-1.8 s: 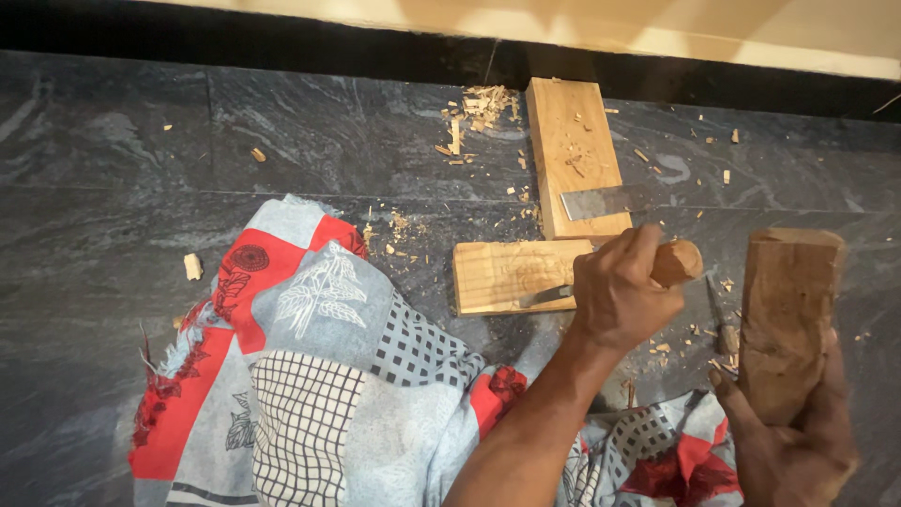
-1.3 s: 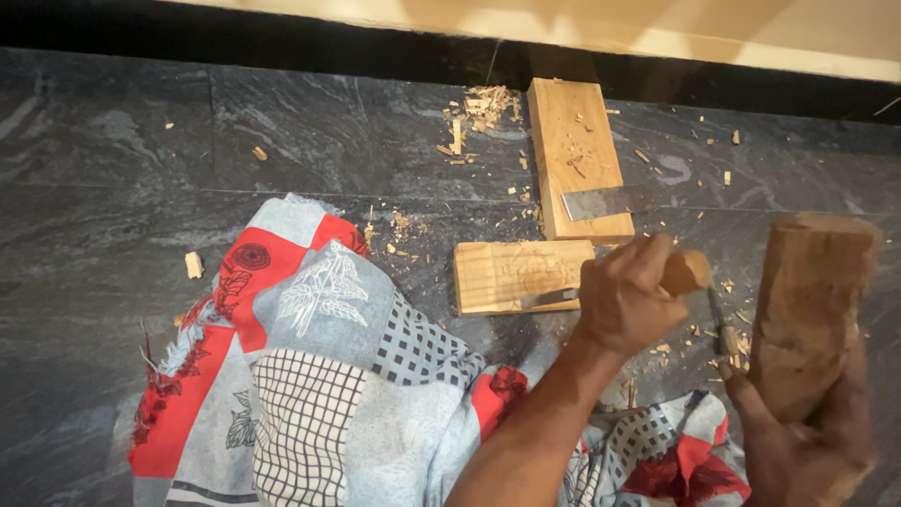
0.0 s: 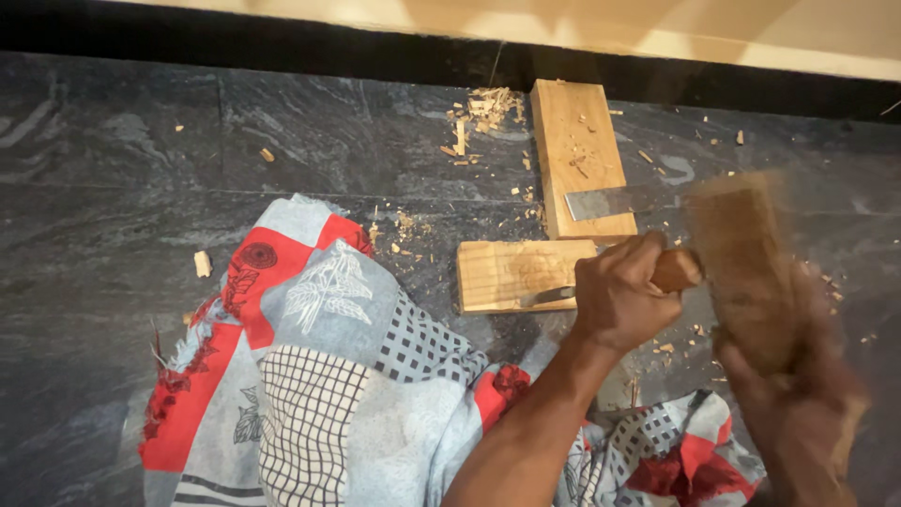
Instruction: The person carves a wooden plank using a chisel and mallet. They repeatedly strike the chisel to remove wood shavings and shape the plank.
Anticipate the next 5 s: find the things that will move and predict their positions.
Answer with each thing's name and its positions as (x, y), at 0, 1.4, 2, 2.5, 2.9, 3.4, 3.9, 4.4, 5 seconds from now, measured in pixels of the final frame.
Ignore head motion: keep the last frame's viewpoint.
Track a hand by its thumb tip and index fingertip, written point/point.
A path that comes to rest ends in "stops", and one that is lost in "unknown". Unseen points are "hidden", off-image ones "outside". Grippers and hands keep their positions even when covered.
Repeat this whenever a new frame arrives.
wooden-handled chisel: (614, 283) (690, 329) (775, 429) (742, 424) (694, 414) (735, 403) (727, 400) (713, 404) (786, 397)
wooden block mallet: (749, 275) (666, 396) (674, 372) (682, 363) stops
small carved wooden plank: (528, 276) (528, 276) (528, 276) (534, 293) (579, 290) (582, 333) (552, 331) (560, 285) (559, 285)
left hand: (665, 275)/(657, 259) (766, 352)/(767, 305) (852, 500)/outside (495, 354)/(482, 250) (557, 335)/(534, 256) (596, 339)/(640, 328) (549, 376)/(573, 292) (600, 333)/(555, 256) (814, 488)/(888, 420)
right hand: (723, 329)/(809, 282) (647, 393)/(645, 393) (716, 391)/(744, 369) (743, 396)/(726, 388) (689, 399)/(674, 389) (727, 386)/(717, 374) (719, 389)/(707, 376) (702, 398)/(688, 382) (755, 420)/(742, 377)

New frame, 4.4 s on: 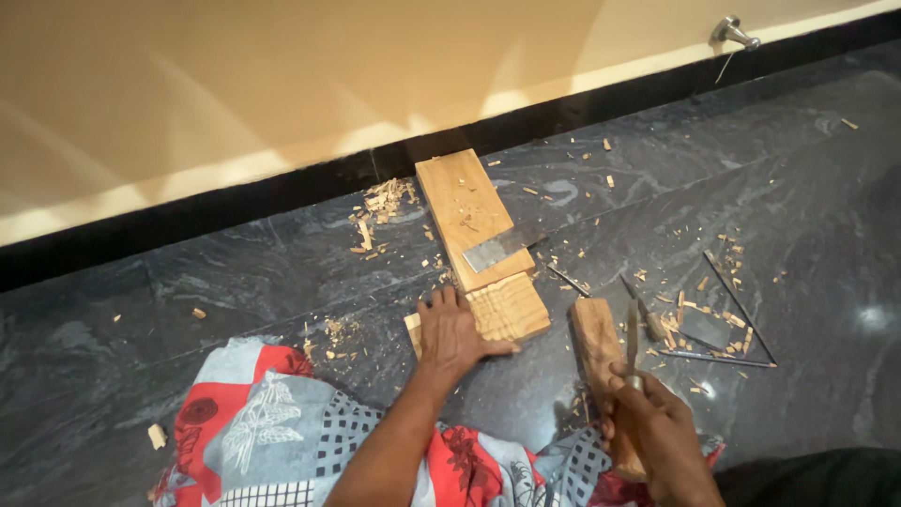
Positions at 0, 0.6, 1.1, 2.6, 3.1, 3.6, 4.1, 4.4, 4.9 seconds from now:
wooden-handled chisel: (632, 389) (650, 371) (618, 285) (570, 271) (549, 248) (556, 270) (558, 265) (558, 266) (557, 257)
wooden block mallet: (600, 359) (600, 359) (611, 379) (608, 367) (606, 346) (604, 358) (607, 362) (607, 360) (615, 356)
left hand: (518, 355)/(461, 297) (679, 452)/(698, 372) (656, 263)/(648, 209) (617, 250)/(607, 225) (592, 216)/(572, 198) (610, 259)/(594, 236) (609, 242)/(597, 224) (607, 250)/(592, 227) (607, 240)/(587, 216)
right hand: (618, 387)/(609, 374) (645, 397)/(632, 359) (622, 381)/(645, 360) (591, 401)/(621, 335) (602, 402)/(629, 344) (594, 398)/(621, 335) (594, 399)/(625, 336) (591, 398)/(622, 337) (611, 408)/(644, 353)

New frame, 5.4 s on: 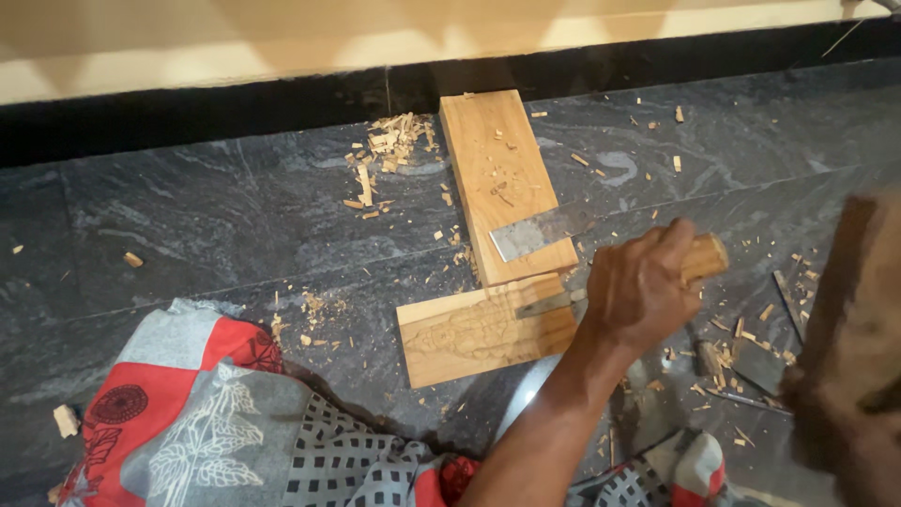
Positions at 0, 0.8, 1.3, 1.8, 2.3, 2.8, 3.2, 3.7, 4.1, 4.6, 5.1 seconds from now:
wooden-handled chisel: (624, 283) (624, 282) (615, 280) (614, 282) (602, 278) (404, 246) (348, 347) (413, 341) (653, 300) (657, 292) (644, 294)
wooden block mallet: (862, 310) (843, 275) (828, 252) (836, 255) (750, 265) (699, 377) (657, 388) (643, 379) (650, 392) (636, 376) (649, 392)
small carved wooden plank: (486, 331) (486, 331) (486, 331) (486, 331) (486, 331) (486, 331) (466, 342) (505, 330) (495, 326) stops
left hand: (695, 279)/(684, 242) (691, 277)/(684, 249) (686, 276)/(677, 247) (683, 280)/(670, 248) (671, 273)/(665, 242) (483, 231)/(483, 202) (432, 393)/(422, 319) (505, 355)/(490, 309) (744, 292)/(748, 235) (773, 293)/(721, 253) (752, 293)/(707, 253)
right hand: (784, 373)/(800, 356) (763, 321)/(792, 319) (766, 319)/(809, 294) (771, 310)/(793, 303) (736, 332)/(805, 252) (697, 445)/(723, 379) (661, 445)/(674, 389) (653, 437)/(679, 383) (636, 421)/(660, 378) (636, 415)/(653, 371) (638, 420)/(675, 372)

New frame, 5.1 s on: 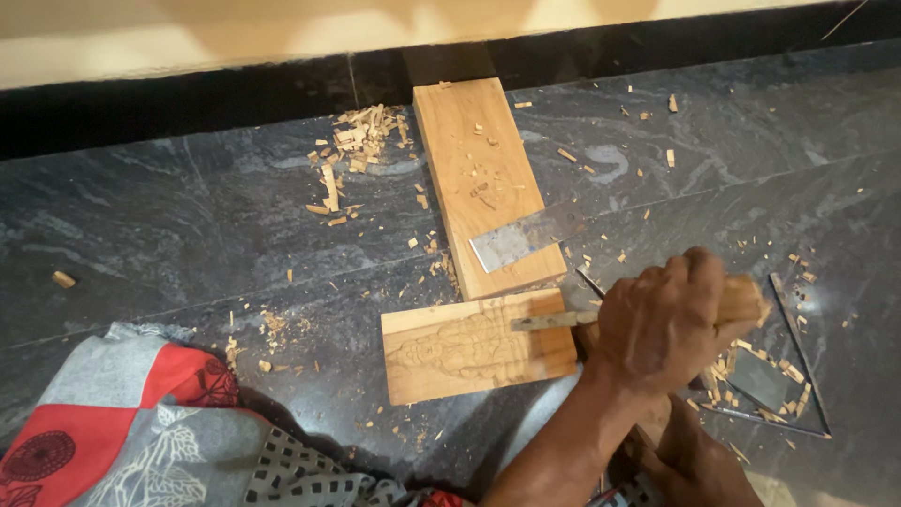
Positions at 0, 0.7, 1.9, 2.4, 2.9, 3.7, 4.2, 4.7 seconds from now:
wooden-handled chisel: (638, 311) (636, 309) (628, 308) (628, 311) (615, 296) (623, 308) (620, 303) (618, 297)
wooden block mallet: (641, 408) (644, 409) (761, 350) (809, 298) (788, 263) (797, 346) (784, 339) (860, 308)
left hand: (758, 313)/(706, 266) (758, 318)/(706, 268) (710, 312)/(696, 279) (706, 311)/(698, 282) (690, 288)/(680, 262) (707, 313)/(693, 283) (698, 302)/(688, 275) (686, 293)/(682, 272)
right hand: (630, 440)/(668, 385) (627, 436)/(662, 383) (719, 414)/(737, 392) (788, 355)/(805, 336) (788, 338)/(812, 320) (749, 393)/(760, 374) (744, 396)/(771, 355) (780, 358)/(802, 348)

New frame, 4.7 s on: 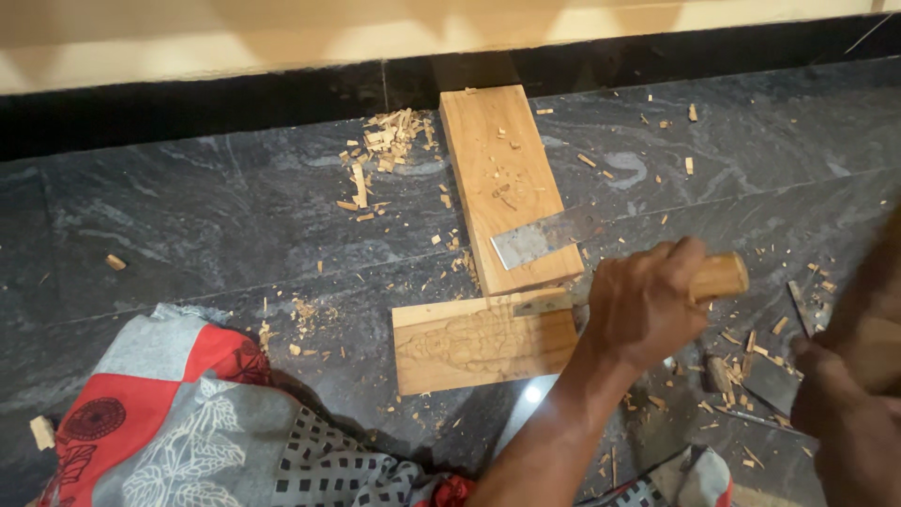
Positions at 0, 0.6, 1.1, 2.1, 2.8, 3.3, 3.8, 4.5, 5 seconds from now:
wooden-handled chisel: (629, 292) (629, 287) (623, 285) (635, 279) (616, 284) (612, 284) (598, 250) (604, 296) (603, 274)
wooden block mallet: (870, 310) (854, 290) (846, 280) (778, 321) (770, 317) (765, 321) (768, 315) (814, 306) (802, 248)
left hand: (695, 289)/(691, 267) (694, 287)/(686, 263) (691, 284)/(680, 258) (723, 282)/(714, 253) (690, 279)/(674, 260) (686, 267)/(675, 259) (656, 229)/(642, 203) (673, 294)/(668, 275) (670, 266)/(659, 244)
right hand: (789, 357)/(812, 348) (784, 343)/(797, 325) (769, 339)/(786, 336) (742, 378)/(775, 340) (732, 379)/(767, 330) (720, 382)/(762, 331) (727, 380)/(770, 331) (756, 373)/(786, 353) (760, 318)/(761, 320)

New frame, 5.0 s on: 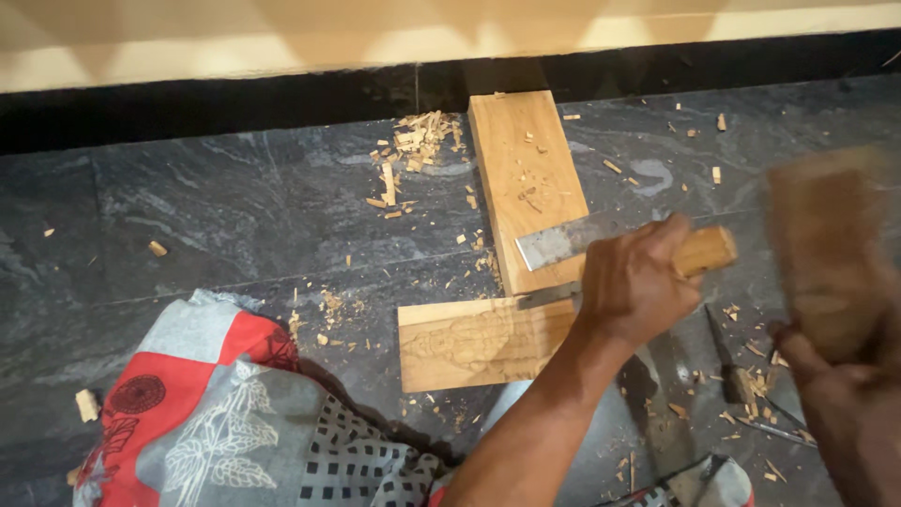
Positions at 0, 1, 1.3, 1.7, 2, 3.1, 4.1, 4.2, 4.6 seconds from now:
wooden-handled chisel: (626, 275) (618, 280) (603, 256) (449, 245) (424, 291) (430, 281) (450, 271) (453, 278) (443, 280)
wooden block mallet: (833, 256) (843, 263) (834, 315) (645, 391) (643, 385) (646, 376) (380, 151) (429, 193) (755, 249)
left hand: (695, 269)/(685, 246) (681, 277)/(677, 250) (673, 222)/(656, 183) (444, 214)/(417, 178) (410, 257)/(396, 228) (436, 253)/(429, 231) (474, 250)/(460, 228) (474, 252)/(458, 229) (458, 247)/(447, 229)
right hand: (786, 325)/(788, 328) (773, 328)/(790, 316) (766, 392)/(800, 371) (644, 449)/(654, 410) (643, 456)/(684, 399) (645, 445)/(684, 397) (519, 179)/(449, 98) (560, 205)/(499, 119) (749, 369)/(846, 259)

